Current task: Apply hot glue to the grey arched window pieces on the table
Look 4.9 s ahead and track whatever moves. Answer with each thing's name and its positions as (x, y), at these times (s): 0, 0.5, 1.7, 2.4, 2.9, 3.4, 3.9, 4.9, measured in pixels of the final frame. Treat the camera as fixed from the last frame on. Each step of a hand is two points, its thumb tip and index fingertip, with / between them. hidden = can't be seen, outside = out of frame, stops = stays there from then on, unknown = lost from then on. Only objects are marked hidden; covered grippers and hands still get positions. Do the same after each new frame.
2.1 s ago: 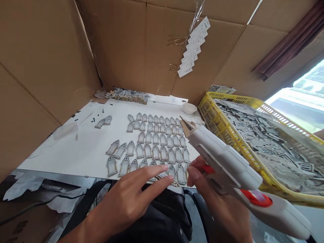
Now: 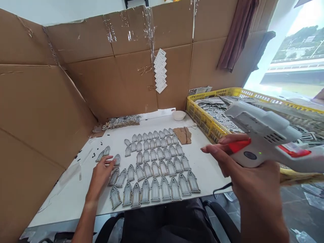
white hot glue gun: (263, 136) (268, 130) (165, 180) (161, 183) (159, 184) (161, 190) (157, 190) (157, 190)
grey arched window piece: (139, 158) (140, 158) (125, 170) (121, 177) (120, 176) (125, 172) stops
left hand: (116, 157)/(113, 157) (142, 159)/(141, 155) (126, 174)/(127, 167) (125, 180)/(125, 175) (124, 178)/(124, 174) (127, 174)/(127, 171) (124, 171)/(127, 171) (124, 172)/(126, 172)
right hand: (205, 142)/(219, 143) (212, 137)/(223, 137) (155, 189)/(168, 193) (152, 191)/(167, 199) (150, 192)/(164, 199) (159, 196)/(168, 201) (153, 200)/(168, 203) (155, 197)/(169, 202)

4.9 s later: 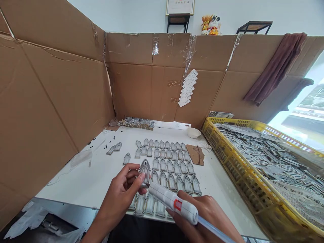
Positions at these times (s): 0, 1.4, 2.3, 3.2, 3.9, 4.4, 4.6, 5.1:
white hot glue gun: (172, 201) (254, 186) hidden (222, 198) (175, 192) (176, 194) stops
grey arched window piece: (145, 171) (135, 159) hidden hidden (132, 159) stops
grey arched window piece: (156, 164) (156, 164) (156, 164) (150, 164) (146, 174) stops
left hand: (145, 171)/(143, 172) (138, 158)/(133, 156) (147, 159)/(142, 157) (150, 161)/(147, 157) (147, 175)/(145, 169) stops
right hand: (171, 208)/(184, 220) (244, 190)/(234, 182) unknown

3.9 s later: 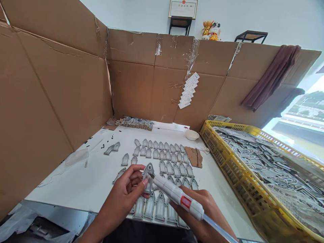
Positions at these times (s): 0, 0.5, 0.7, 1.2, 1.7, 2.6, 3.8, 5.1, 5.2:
white hot glue gun: (177, 195) (178, 198) (177, 198) (177, 199) (177, 199) (173, 213) (169, 209) (263, 165) (266, 164)
grey arched window piece: (148, 177) (148, 177) (148, 177) (148, 176) (148, 177) (146, 174) (146, 175) (143, 165) (143, 165)
left hand: (149, 177)/(146, 171) (148, 177)/(145, 171) (148, 176)/(145, 171) (148, 177)/(145, 172) (147, 177)/(145, 172) (147, 173)/(144, 170) (147, 174)/(144, 170) (144, 164)/(139, 160) (144, 163)/(139, 159)
right hand: (172, 201)/(187, 214) (179, 203)/(187, 213) (178, 204)/(187, 214) (179, 205)/(184, 215) (178, 207)/(184, 214) (178, 223)/(182, 226) (176, 221)/(180, 221) (253, 165)/(254, 182) (253, 165)/(254, 182)

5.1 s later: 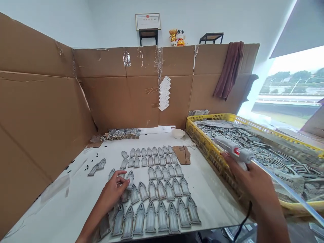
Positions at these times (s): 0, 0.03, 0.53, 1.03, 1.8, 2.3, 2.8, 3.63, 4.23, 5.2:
white hot glue gun: (234, 151) (236, 150) (260, 151) (265, 151) (271, 154) (232, 178) (183, 207) (187, 201) (170, 187) (147, 218)
grey arched window piece: (151, 173) (151, 173) (151, 173) (151, 173) (152, 169) (143, 183) (133, 192) (142, 193) (159, 208) hidden
left hand: (130, 178)/(126, 175) (130, 177)/(127, 174) (130, 171)/(128, 170) (146, 173)/(143, 173) (151, 171)/(148, 168) (145, 181)/(142, 181) (134, 192)/(134, 191) (140, 198)/(144, 191) (155, 216)/(162, 203) (158, 229)/(164, 217)
right hand: (225, 154)/(231, 169) (225, 154)/(231, 169) (239, 152)/(238, 163) (242, 151)/(236, 155) (246, 150)/(237, 152) unknown

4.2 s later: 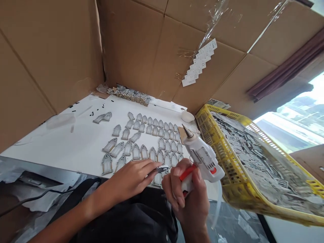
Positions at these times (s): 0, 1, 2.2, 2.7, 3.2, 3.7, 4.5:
white hot glue gun: (201, 159) (158, 174) (184, 174) (176, 173) (174, 172) (174, 180) (172, 180)
grey arched window piece: (161, 169) hidden (141, 150) (141, 152) (140, 150) (136, 147) (138, 148)
left hand: (156, 173)/(163, 166) (156, 182)/(162, 176) (144, 150)/(138, 147) (143, 152)/(136, 151) (142, 151)/(135, 151) (138, 147)/(131, 146) (139, 148)/(131, 146)
right hand: (195, 167)/(178, 178) (145, 182)/(141, 195) (170, 179)/(167, 176) (164, 177)/(162, 189) (165, 176)/(165, 189) (164, 186)/(165, 196) (164, 186)/(167, 196)

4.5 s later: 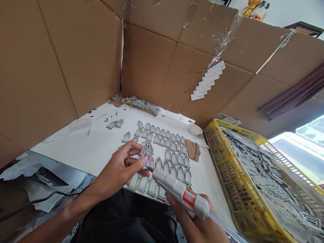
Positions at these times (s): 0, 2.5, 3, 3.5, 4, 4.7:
white hot glue gun: (180, 192) hidden hidden (306, 193) (321, 197) (319, 195)
grey arched window piece: (147, 155) (155, 168) (158, 172) (155, 162) (154, 143) (165, 146)
left hand: (149, 156)/(141, 153) (148, 173)/(158, 165) (150, 175)/(160, 169) (147, 164)/(154, 156) (154, 142)/(151, 139) (172, 161)/(167, 158)

